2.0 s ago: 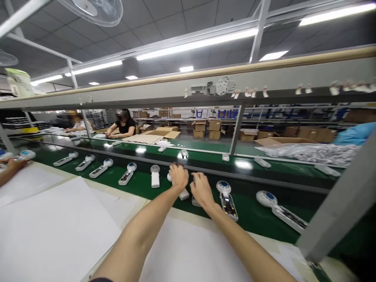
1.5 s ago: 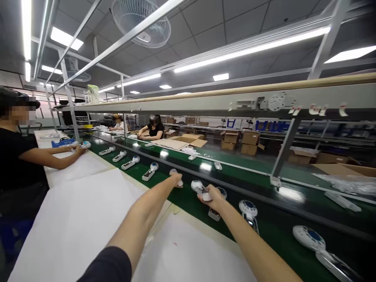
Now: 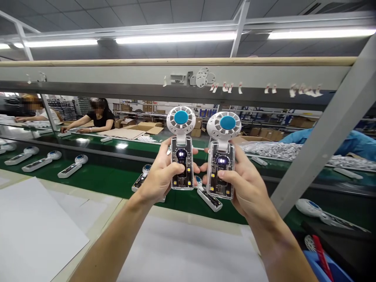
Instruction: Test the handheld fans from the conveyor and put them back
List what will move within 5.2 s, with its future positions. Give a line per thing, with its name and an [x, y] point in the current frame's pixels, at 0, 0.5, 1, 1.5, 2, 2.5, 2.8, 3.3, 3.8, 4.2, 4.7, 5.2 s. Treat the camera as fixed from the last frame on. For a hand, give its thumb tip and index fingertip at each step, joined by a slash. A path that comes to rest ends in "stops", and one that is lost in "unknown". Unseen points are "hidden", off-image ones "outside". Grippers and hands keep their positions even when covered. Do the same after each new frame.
white handheld fan: [222, 154] [226, 154] [225, 153] [236, 156] [226, 171] [220, 180] [213, 194] [202, 196] stops
white handheld fan: [182, 148] [186, 147] [184, 147] hidden [69, 153] [185, 178] [187, 185] [177, 188] stops
white handheld fan: [209, 196] [209, 196] [209, 196] [209, 196] [209, 196] [209, 196] [209, 196] [158, 184] [158, 175] [194, 142] [189, 146] [188, 147]
white handheld fan: [320, 213] [320, 213] [320, 213] [320, 213] [320, 213] [320, 213] [320, 213] [260, 203] [251, 206] [263, 167] [228, 152] [225, 154]
left hand: [190, 165]/[182, 140] [193, 168]/[183, 141] [193, 166]/[183, 141] [186, 158]/[175, 151] [102, 144]/[91, 147] [189, 169]/[184, 169] [183, 179]/[179, 177] [153, 179]/[146, 178] [149, 172]/[147, 174] [171, 150]/[171, 145] [196, 165]/[184, 138] [199, 170]/[186, 138]
right hand: [215, 167]/[220, 138] [218, 169]/[217, 142] [217, 167]/[218, 141] [225, 161]/[223, 143] unknown

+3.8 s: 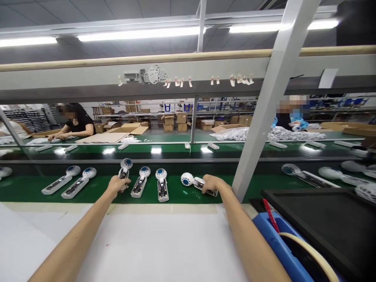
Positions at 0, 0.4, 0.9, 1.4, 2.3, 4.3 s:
white handheld fan: [123, 174] [127, 138] [106, 140] [93, 145] [109, 144] [112, 152]
white handheld fan: [199, 184] hidden [163, 141] [162, 145] [132, 144] hidden
left hand: [131, 173]/[129, 175] [139, 148]/[140, 143] [154, 158]/[147, 135] [154, 161]/[147, 134] [153, 161]/[146, 136] [135, 149]/[128, 149]
right hand: [199, 185]/[202, 185] [186, 159]/[183, 154] [178, 157]/[185, 133] [174, 162]/[181, 133] [178, 161]/[184, 130] unknown

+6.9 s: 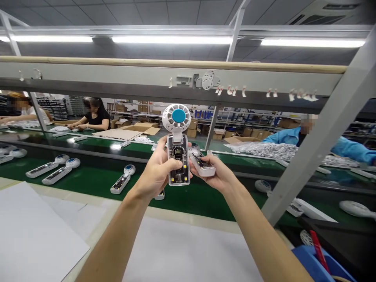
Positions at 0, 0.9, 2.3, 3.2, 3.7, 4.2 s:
white handheld fan: [177, 145] [189, 151] [190, 153] [179, 162] [88, 154] [170, 168]
white handheld fan: [201, 162] [226, 156] [228, 156] [232, 161] [233, 168] [234, 172]
left hand: [188, 161]/[181, 140] [204, 171]/[193, 147] [201, 171]/[196, 148] [195, 158]/[184, 153] [146, 147]/[141, 151] [186, 158]/[169, 146]
right hand: [200, 160]/[194, 157] [224, 173]/[221, 141] [226, 173]/[224, 140] [228, 165]/[220, 148] unknown

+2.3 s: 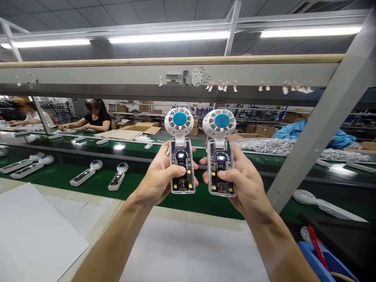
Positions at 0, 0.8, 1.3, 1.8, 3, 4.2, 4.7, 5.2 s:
white handheld fan: [181, 150] [172, 159] [78, 154] [168, 167] [90, 175] stops
white handheld fan: [221, 153] [225, 157] [229, 163] [234, 170] [131, 180] stops
white handheld fan: hidden hidden [200, 183] [200, 183] [177, 179] [196, 146] [209, 152] [208, 152]
left hand: [190, 167]/[187, 146] [186, 156]/[177, 151] [133, 146]/[127, 150] [180, 156]/[165, 144] [180, 178]/[175, 177] [192, 166]/[179, 138] [200, 172]/[188, 141] [200, 175]/[186, 141]
right hand: [216, 170]/[216, 136] [218, 161]/[212, 144] unknown

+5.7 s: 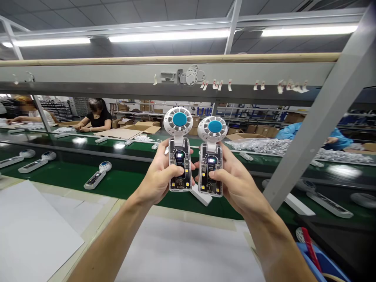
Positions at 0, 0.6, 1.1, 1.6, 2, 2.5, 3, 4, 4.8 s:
white handheld fan: [179, 149] [172, 146] [104, 154] [156, 162] [185, 177] [183, 189] stops
white handheld fan: hidden hidden [211, 172] [213, 177] [214, 180] [205, 192] stops
white handheld fan: [202, 196] [202, 196] [202, 196] [202, 196] [202, 196] [202, 196] [162, 184] [177, 143] [181, 146]
white handheld fan: [294, 201] [294, 201] [294, 201] [294, 201] [294, 201] [294, 201] [243, 191] [218, 149] [217, 151]
left hand: [190, 167]/[179, 142] [191, 164]/[180, 143] [144, 140]/[139, 145] [174, 152]/[167, 153] [188, 171]/[184, 169] [169, 176]/[164, 173] [150, 167]/[149, 168] [187, 162]/[172, 135] [190, 165]/[177, 138]

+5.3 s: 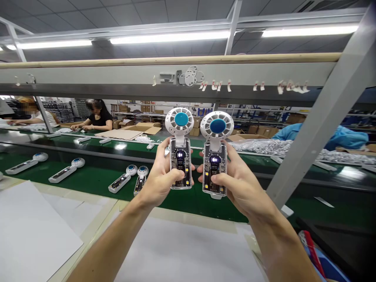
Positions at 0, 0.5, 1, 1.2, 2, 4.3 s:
white handheld fan: [180, 148] [178, 149] [175, 147] [171, 157] [123, 156] [159, 185]
white handheld fan: [216, 153] [215, 155] [210, 155] [209, 159] [244, 162] [203, 187]
white handheld fan: [290, 199] [290, 199] [290, 199] [290, 199] [290, 199] [141, 173]
left hand: [190, 171]/[174, 138] [188, 165]/[177, 141] [185, 165]/[172, 138] [185, 161]/[173, 146] [150, 150]/[145, 152] [150, 164]/[150, 163]
right hand: [208, 174]/[212, 137] [209, 168]/[210, 139] [207, 170]/[209, 141] [204, 164]/[204, 151] [218, 158]/[219, 153] [201, 188]/[205, 184]

